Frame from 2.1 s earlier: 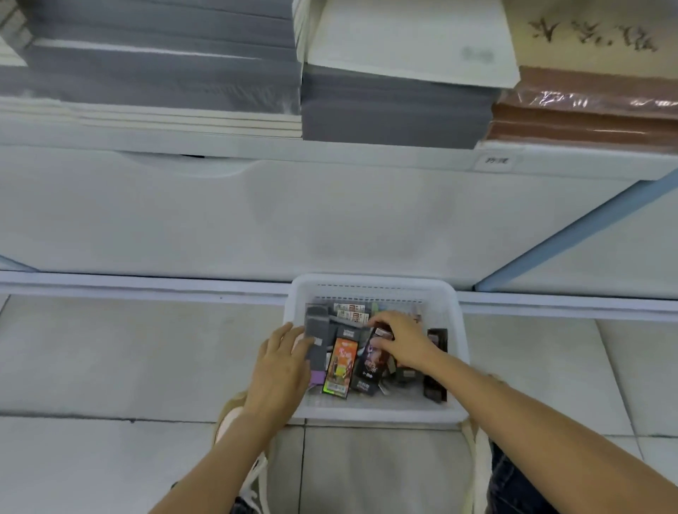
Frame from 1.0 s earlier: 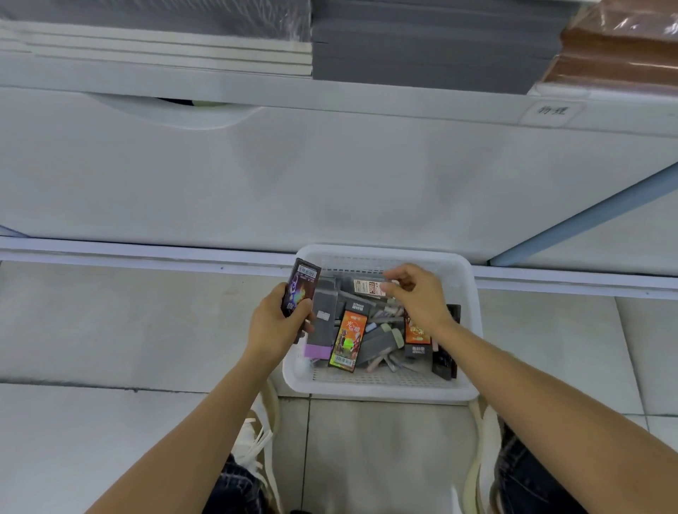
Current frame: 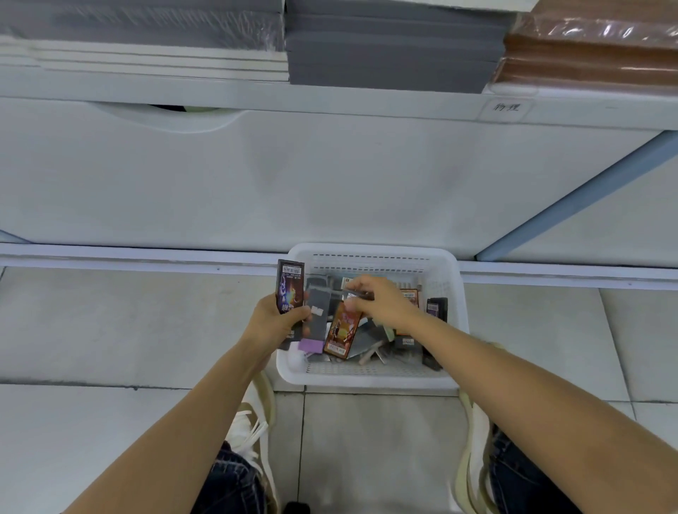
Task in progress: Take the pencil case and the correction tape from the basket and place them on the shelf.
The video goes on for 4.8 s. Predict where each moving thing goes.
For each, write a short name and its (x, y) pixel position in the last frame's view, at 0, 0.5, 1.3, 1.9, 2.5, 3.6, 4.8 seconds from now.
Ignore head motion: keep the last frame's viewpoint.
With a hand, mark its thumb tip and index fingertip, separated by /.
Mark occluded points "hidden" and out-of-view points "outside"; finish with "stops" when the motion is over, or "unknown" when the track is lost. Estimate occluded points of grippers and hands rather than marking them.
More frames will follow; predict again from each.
dark holographic pencil lead case: (290, 294) (284, 202) hidden hidden hidden hidden hidden
orange pencil lead case: (343, 326) (333, 243) hidden hidden hidden hidden hidden
left hand: (308, 308)/(306, 306) (332, 252)/(314, 233) unknown
right hand: (345, 303)/(345, 290) (338, 160)/(318, 163) unknown

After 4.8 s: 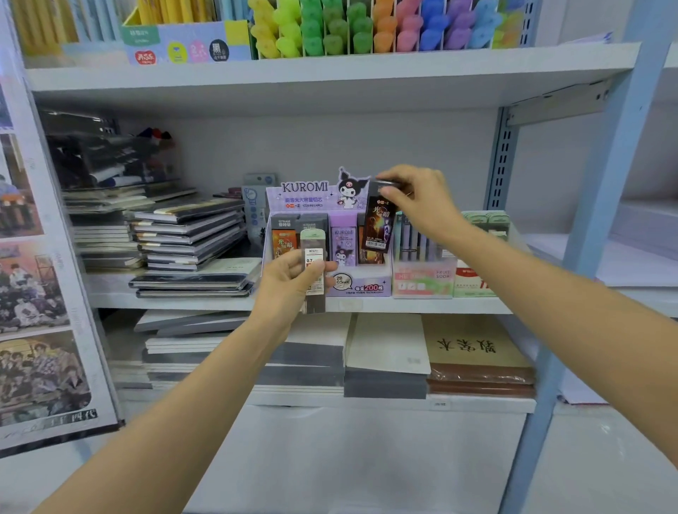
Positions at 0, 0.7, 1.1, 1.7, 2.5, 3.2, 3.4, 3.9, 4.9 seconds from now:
dark holographic pencil lead case: (379, 217) (371, 239) (372, 241) (366, 241) stops
green-capped pencil lead tube: (314, 270) (318, 284) (325, 278) (502, 226) (472, 240) (477, 235) stops
left hand: (320, 261)/(325, 253) (324, 274)/(331, 268) (332, 271)/(338, 265) (450, 269)/(451, 249) (464, 301)/(476, 252) (370, 494)/(378, 471) outside outside outside
right hand: (383, 189)/(376, 178) (366, 213)/(361, 203) (366, 215)/(365, 203) (521, 193)/(515, 194) (485, 225)/(477, 213) (403, 470)/(397, 468) outside outside outside

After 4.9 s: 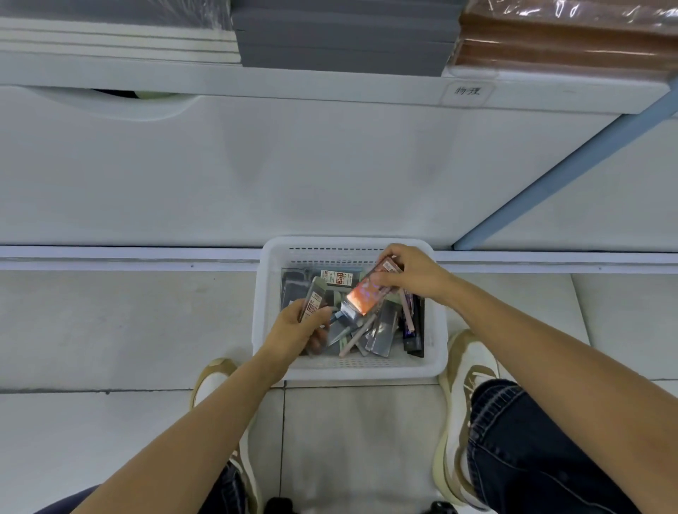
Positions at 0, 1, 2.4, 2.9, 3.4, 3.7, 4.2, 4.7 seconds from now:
orange pencil lead case: (371, 288) (530, 30) hidden hidden hidden hidden hidden hidden
left hand: (330, 308)/(326, 315) outside unknown
right hand: (370, 279)/(376, 268) outside unknown

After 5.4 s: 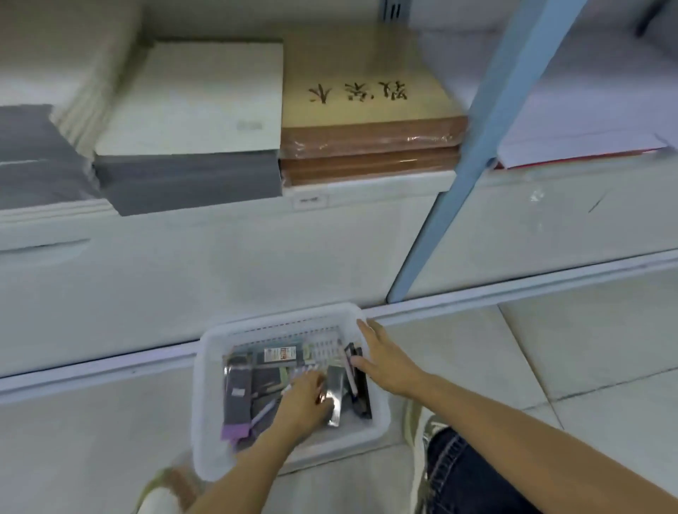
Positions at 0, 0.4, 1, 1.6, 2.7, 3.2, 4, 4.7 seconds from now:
green-capped pencil lead tube: (335, 394) (336, 381) (278, 366) (270, 384) (244, 380) (179, 347) outside hidden
green-capped pencil lead tube: hidden hidden (267, 361) (257, 384) (229, 374) (192, 385) outside hidden
purple holographic pencil lead case: (357, 384) (357, 384) (336, 390) (316, 397) (261, 375) (204, 334) (25, 233) hidden
slim pale pink pen-shaped tube: (347, 369) (347, 369) (347, 369) (347, 369) (304, 356) (256, 293) outside hidden
left hand: (330, 394)/(323, 391) (339, 394)/(329, 378) (284, 384)/(281, 377) (271, 391)/(279, 396) (248, 368)/(257, 372) (179, 313)/(195, 331) outside/(62, 127) unknown
right hand: (350, 355)/(358, 314) (351, 363)/(356, 323) (342, 368)/(332, 330) (315, 392)/(323, 359) (294, 354)/(293, 350) (276, 283)/(291, 282) outside unknown

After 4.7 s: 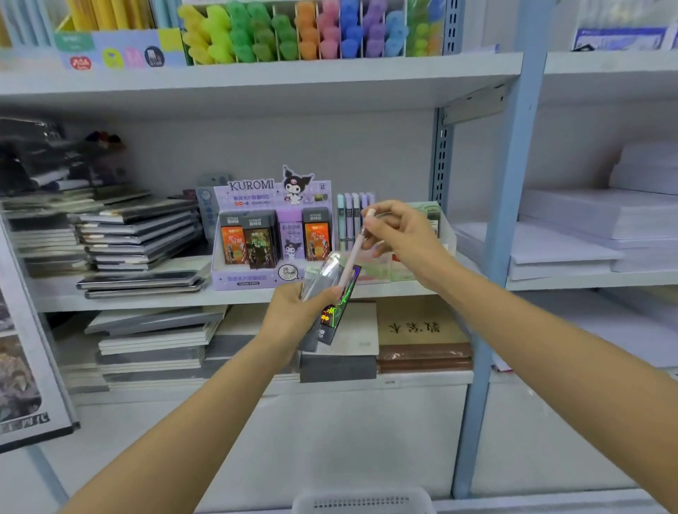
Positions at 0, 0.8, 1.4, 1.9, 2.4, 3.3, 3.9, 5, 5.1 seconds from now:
green-capped pencil lead tube: (324, 286) (291, 243) (303, 244) (342, 249) (380, 246) (438, 215) (428, 215) (416, 219) (416, 219)
green-capped pencil lead tube: (309, 313) (281, 259) (292, 265) (318, 274) (337, 272) (371, 254) (373, 258) (380, 251) (384, 248)
purple holographic pencil lead case: (337, 307) (306, 250) (320, 251) (350, 267) (356, 259) (358, 264) (359, 266) (366, 261) (367, 258)
slim pale pink pen-shaped tube: (355, 251) (352, 213) (347, 210) (342, 208) stops
left hand: (339, 285)/(332, 300) (303, 236)/(302, 238) (316, 235)/(316, 241) (336, 241)/(345, 259) (336, 241)/(357, 249) (372, 235)/(373, 230) (371, 238)/(375, 231) (380, 231)/(376, 225) (379, 227)/(380, 224)
right hand: (367, 221)/(363, 216) (356, 195)/(354, 195) (326, 195)/(323, 197) (349, 218)/(344, 215) (390, 222)/(380, 213) (449, 194)/(436, 187) (437, 194)/(423, 189) (376, 268)/(388, 245) (382, 261)/(392, 241)

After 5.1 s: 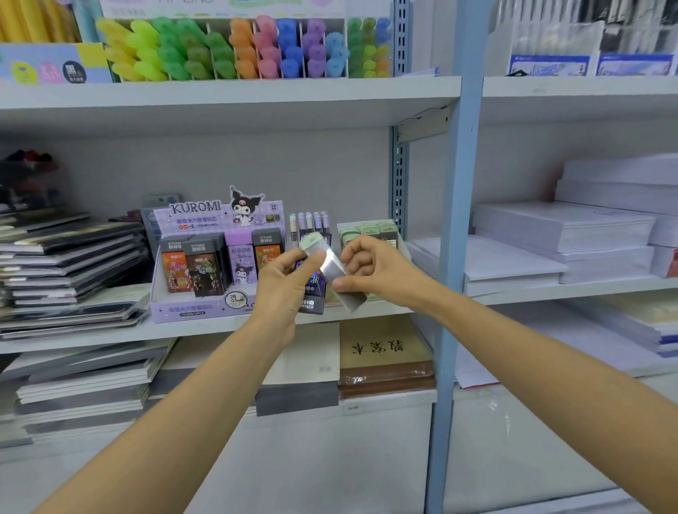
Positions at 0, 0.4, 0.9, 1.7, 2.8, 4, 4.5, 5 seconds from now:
green-capped pencil lead tube: (333, 272) (325, 286) (286, 294) (214, 312) (180, 328) (183, 328) (259, 286) (375, 249)
purple holographic pencil lead case: (315, 284) (304, 286) (318, 261) (247, 292) (243, 254) (270, 259) (266, 253) (266, 253)
left hand: (326, 250)/(327, 247) (313, 259)/(316, 270) (274, 269)/(284, 272) (229, 279)/(233, 278) (193, 298)/(195, 292) (198, 297)/(198, 296) (256, 263)/(283, 284) (347, 276)/(341, 256)
right hand: (331, 286)/(342, 263) (323, 267)/(325, 263) (336, 253)/(341, 231) (245, 315)/(255, 298) (246, 231)/(241, 224) (267, 241)/(268, 232) (274, 252)/(268, 248) (385, 218)/(379, 212)

